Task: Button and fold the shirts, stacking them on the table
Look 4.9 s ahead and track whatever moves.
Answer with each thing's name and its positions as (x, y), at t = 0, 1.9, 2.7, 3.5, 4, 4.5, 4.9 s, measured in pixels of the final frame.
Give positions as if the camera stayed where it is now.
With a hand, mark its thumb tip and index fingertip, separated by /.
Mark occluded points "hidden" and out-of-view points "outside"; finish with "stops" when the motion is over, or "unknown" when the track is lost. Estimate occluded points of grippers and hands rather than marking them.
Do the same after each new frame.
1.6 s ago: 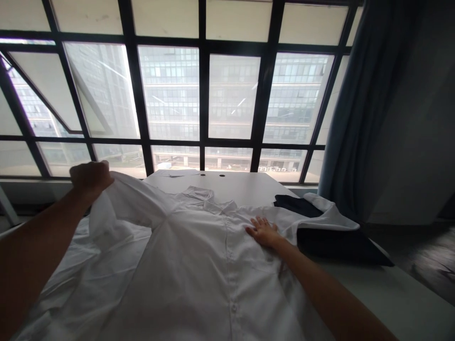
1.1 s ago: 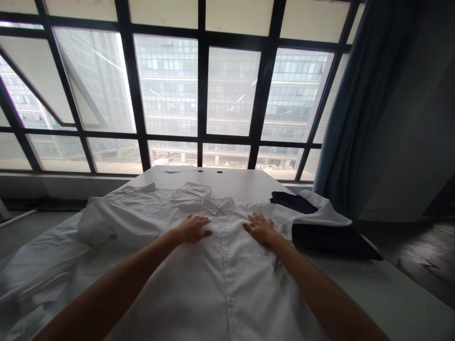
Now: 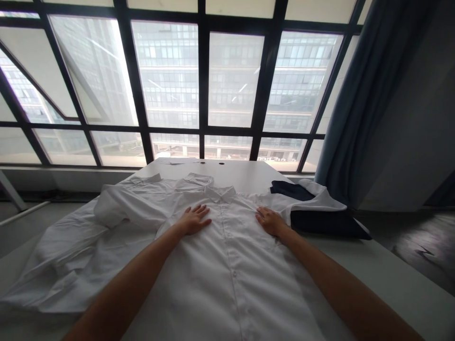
white button-up shirt: (230, 253) (222, 246) stops
right hand: (258, 216)/(257, 211) (219, 210)/(220, 214) (221, 210)/(221, 211) (222, 211)/(220, 210) (219, 212)/(220, 212) (221, 209)/(220, 212) (222, 210)/(226, 208)

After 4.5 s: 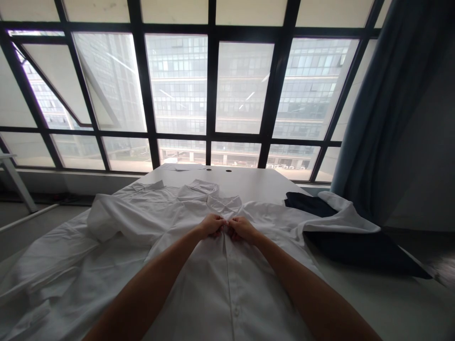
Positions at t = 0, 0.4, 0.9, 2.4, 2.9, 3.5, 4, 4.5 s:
white button-up shirt: (228, 272) (228, 271) (228, 251) (230, 238) stops
left hand: (228, 221)/(224, 226) (221, 224)/(218, 221) (221, 217)/(213, 208) (224, 220)/(225, 222) stops
right hand: (229, 223)/(228, 228) (230, 225)/(234, 222) (233, 214)/(242, 209) (228, 222)/(230, 221) (232, 215)/(232, 219) stops

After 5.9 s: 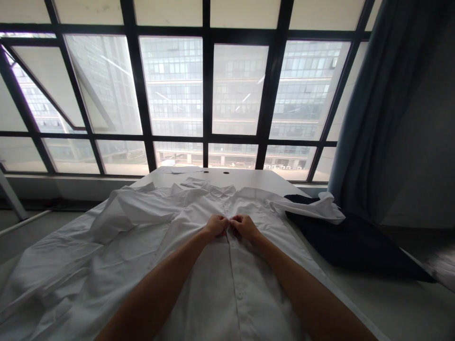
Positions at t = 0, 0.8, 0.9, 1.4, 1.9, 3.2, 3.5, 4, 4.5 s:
white button-up shirt: (230, 245) (230, 244) (230, 245) (231, 245) (231, 246) (228, 261) (228, 266) (231, 270) (230, 274)
left hand: (227, 222)/(227, 226) (228, 221)/(226, 225) (229, 221)/(225, 225) (230, 220)/(229, 223) (225, 225)/(224, 217) (132, 217)/(127, 212) (168, 199)/(174, 195) (204, 252)/(209, 245) (177, 235)/(182, 238)
right hand: (230, 221)/(230, 224) (230, 220)/(230, 222) (229, 220)/(230, 222) (232, 219)/(232, 224) (236, 222)/(236, 219) (247, 246)/(249, 235) (250, 240)/(248, 235) (256, 231)/(255, 227) (278, 242)/(273, 251)

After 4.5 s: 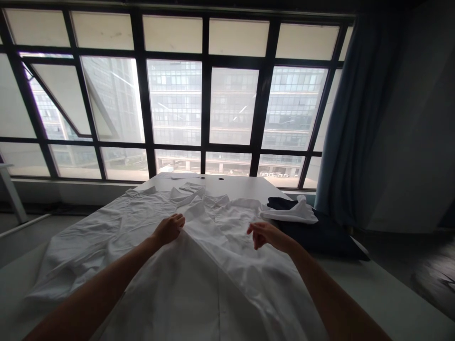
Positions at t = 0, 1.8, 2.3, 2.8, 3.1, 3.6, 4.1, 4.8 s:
white button-up shirt: (218, 259) (215, 258) (217, 247) (219, 240) (218, 245) (217, 253) (218, 249) (217, 250)
left hand: (176, 227)/(180, 229) (165, 225)/(166, 226) (195, 203)/(201, 199) unknown
right hand: (250, 226)/(250, 237) (239, 276)/(235, 266) (244, 275)/(241, 264) (257, 299)/(250, 285) (264, 288)/(260, 272) (222, 287)/(215, 260) (224, 298)/(213, 272) (223, 293)/(217, 260)

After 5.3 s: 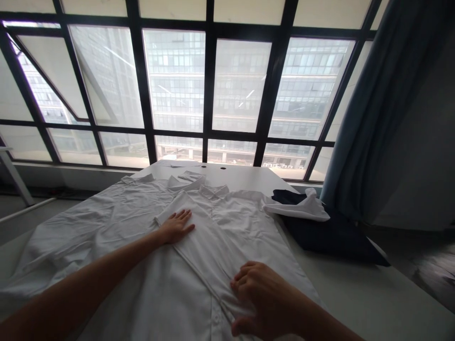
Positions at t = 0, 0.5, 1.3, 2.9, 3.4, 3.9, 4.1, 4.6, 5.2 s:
left hand: (193, 224)/(191, 213) (206, 248)/(211, 231) (194, 206)/(191, 199) unknown

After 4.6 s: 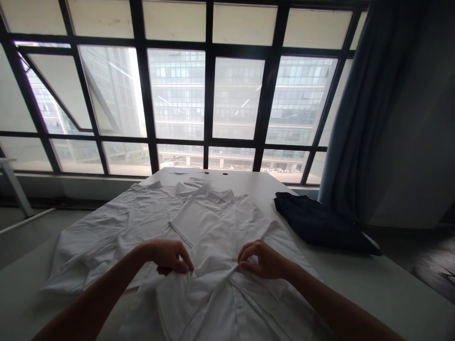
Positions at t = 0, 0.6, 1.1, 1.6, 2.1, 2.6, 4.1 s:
white button-up shirt: (225, 255) (224, 253) (225, 245) (224, 245) (221, 243) (221, 243) (231, 257)
left hand: (190, 271)/(190, 271) (220, 288)/(230, 261) (220, 286)/(232, 261) (220, 283)/(231, 261) (217, 267)/(220, 243) (218, 264)/(219, 241) (180, 233)/(176, 225)
right hand: (238, 266)/(240, 270) (230, 234)/(228, 223) (246, 203)/(248, 198) (244, 203)/(245, 199) (230, 215)/(232, 207) (229, 219)/(230, 211) (274, 241)/(276, 231)

